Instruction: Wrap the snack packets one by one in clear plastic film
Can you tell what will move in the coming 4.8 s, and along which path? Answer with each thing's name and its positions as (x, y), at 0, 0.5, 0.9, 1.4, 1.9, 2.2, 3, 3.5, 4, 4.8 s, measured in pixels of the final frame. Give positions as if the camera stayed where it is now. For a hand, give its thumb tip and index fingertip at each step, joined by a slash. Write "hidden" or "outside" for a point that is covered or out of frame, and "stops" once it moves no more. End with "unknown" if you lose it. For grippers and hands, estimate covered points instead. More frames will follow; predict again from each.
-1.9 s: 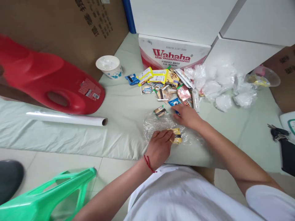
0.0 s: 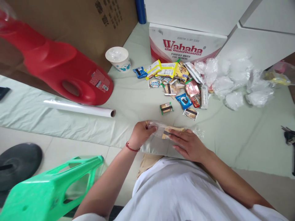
yellow snack packet with black stripe: (171, 133) (176, 128) (177, 132) (178, 132) (177, 134) (177, 133) (177, 130) (178, 131) (176, 127) (259, 118)
clear plastic film sheet: (174, 132) (181, 131) (188, 143) (186, 146) (184, 145) (189, 148) (177, 129) (178, 131) (176, 127) (259, 118)
left hand: (159, 128)/(155, 127) (181, 139)/(184, 131) (178, 141)/(183, 132) (181, 141)/(183, 131) (179, 146)/(183, 132) (179, 148)/(185, 134) (166, 126)/(166, 119) (170, 134)/(175, 128) (171, 134)/(176, 131) unknown
right hand: (174, 145)/(166, 138) (188, 143)/(182, 143) (195, 133)/(193, 132) (200, 168)/(196, 167) (191, 151)/(190, 146) (197, 152)/(199, 155) (170, 142)/(163, 140) (184, 145)/(176, 137) (176, 139)/(172, 128) (270, 113)/(266, 111)

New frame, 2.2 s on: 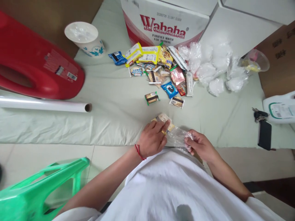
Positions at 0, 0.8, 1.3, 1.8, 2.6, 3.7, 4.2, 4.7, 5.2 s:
yellow snack packet with black stripe: (164, 122) (164, 119) (165, 120) (163, 117) (236, 101) (253, 59) stops
clear plastic film sheet: (177, 135) (164, 119) (165, 120) (163, 117) (236, 101) (253, 59) stops
clear plastic film sheet: (216, 87) (216, 87) (216, 87) (216, 87) (216, 87) (216, 87) (221, 82) (225, 84) (195, 105)
left hand: (167, 136)/(171, 122) (152, 116)/(151, 109) (157, 124)/(162, 118) (158, 124)/(163, 120) unknown
right hand: (184, 137)/(186, 140) (157, 132)/(150, 130) (171, 133)/(163, 126) (163, 128)/(159, 118) (245, 96)/(242, 95) (225, 86)/(225, 86) (224, 85)/(223, 85) (223, 85)/(227, 88) (199, 109)/(199, 111)

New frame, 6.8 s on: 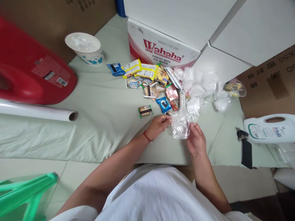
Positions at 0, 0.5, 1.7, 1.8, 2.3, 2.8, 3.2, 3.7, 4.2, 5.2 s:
clear plastic film sheet: (180, 124) (182, 123) (178, 131) (175, 136) (176, 143) (184, 135) (182, 133) (181, 139) (171, 141) (159, 138)
left hand: (176, 121)/(172, 122) (179, 130)/(175, 121) (174, 118)/(171, 118) (175, 121)/(171, 118) (175, 128)/(172, 124) (168, 118)/(165, 118) (169, 117)/(166, 119) (169, 119)/(167, 121) (179, 120)/(167, 123) (157, 104)/(154, 110)
right hand: (191, 124)/(192, 126) (192, 125)/(193, 126) (186, 136)/(185, 138) (184, 139)/(183, 141) (185, 148)/(184, 152) (200, 149)/(200, 151) (205, 150)/(206, 152) (186, 121)/(185, 119) (170, 139)/(167, 139) (159, 172)/(157, 173)

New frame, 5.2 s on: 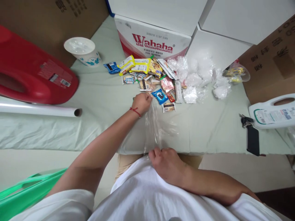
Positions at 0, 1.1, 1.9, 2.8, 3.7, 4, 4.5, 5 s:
clear plastic film sheet: (156, 128) (157, 128) (164, 129) (168, 130) (163, 131) stops
white-edged cracker packet: (169, 107) (169, 107) (169, 107) (169, 107) (173, 106) (155, 90) (132, 99) (165, 100)
green-edged cracker packet: (139, 102) (139, 102) (139, 102) (139, 102) (139, 102) (139, 102) (134, 102) (167, 104)
left hand: (152, 97)/(150, 102) (164, 113)/(163, 113) (162, 118)/(164, 110) (157, 121)/(158, 110) (157, 122)/(159, 112) (157, 122)/(159, 112) (157, 122)/(159, 113) (156, 120)/(158, 111)
right hand: (157, 158)/(155, 159) (154, 156)/(152, 156) (181, 140)/(176, 139) (190, 111)/(189, 111) (176, 111)/(176, 105) (159, 99)/(157, 91) (138, 105)/(137, 97) (163, 111)/(166, 103)

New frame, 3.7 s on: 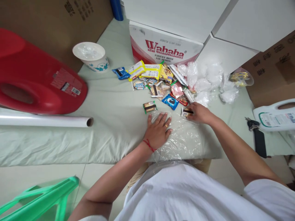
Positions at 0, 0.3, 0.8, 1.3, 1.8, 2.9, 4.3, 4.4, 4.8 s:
clear plastic film sheet: (177, 138) (177, 138) (175, 139) (176, 138) (178, 136) (172, 135) stops
white-edged cracker packet: (187, 112) (174, 98) (147, 106) (189, 110) (194, 114) (176, 124) (177, 126) stops
green-edged cracker packet: (150, 107) (150, 107) (147, 108) (186, 113) (190, 115) (174, 127) (173, 127) (173, 127) hidden
left hand: (171, 129)/(172, 118) (171, 129)/(172, 118) (171, 129)/(172, 119) (170, 126)/(171, 117) (167, 117)/(169, 109) stops
right hand: (188, 116)/(187, 110) (175, 106)/(172, 97) (151, 111)/(149, 104) (183, 119)/(182, 111) (188, 121)/(189, 115) (171, 125)/(170, 116) (180, 125)/(176, 119) (181, 124)/(178, 116) (177, 132)/(175, 120)

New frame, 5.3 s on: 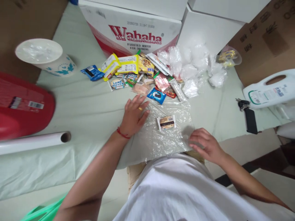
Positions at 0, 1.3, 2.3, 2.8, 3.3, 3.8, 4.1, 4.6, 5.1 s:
clear plastic film sheet: (165, 130) (165, 116) (164, 117) (160, 121) (165, 121) (173, 120) (172, 120) (172, 121) (162, 122)
white-edged cracker packet: (167, 123) (167, 123) (167, 123) (155, 124) (156, 123) (160, 123) (164, 123) stops
left hand: (148, 110)/(150, 102) (142, 117)/(138, 122) (146, 118)/(142, 119) (143, 118)/(140, 120) (144, 121)/(140, 124) (163, 123)/(163, 122) (168, 132)/(168, 120) (167, 131)/(169, 121) (153, 130)/(156, 126)
right hand: (190, 146)/(186, 139) (186, 104)/(184, 104) (153, 105)/(151, 105) (153, 122)/(150, 120) (150, 137)/(143, 127) (165, 135)/(160, 133) (183, 114)/(180, 108) (181, 116)/(183, 118) (161, 131)/(158, 123)

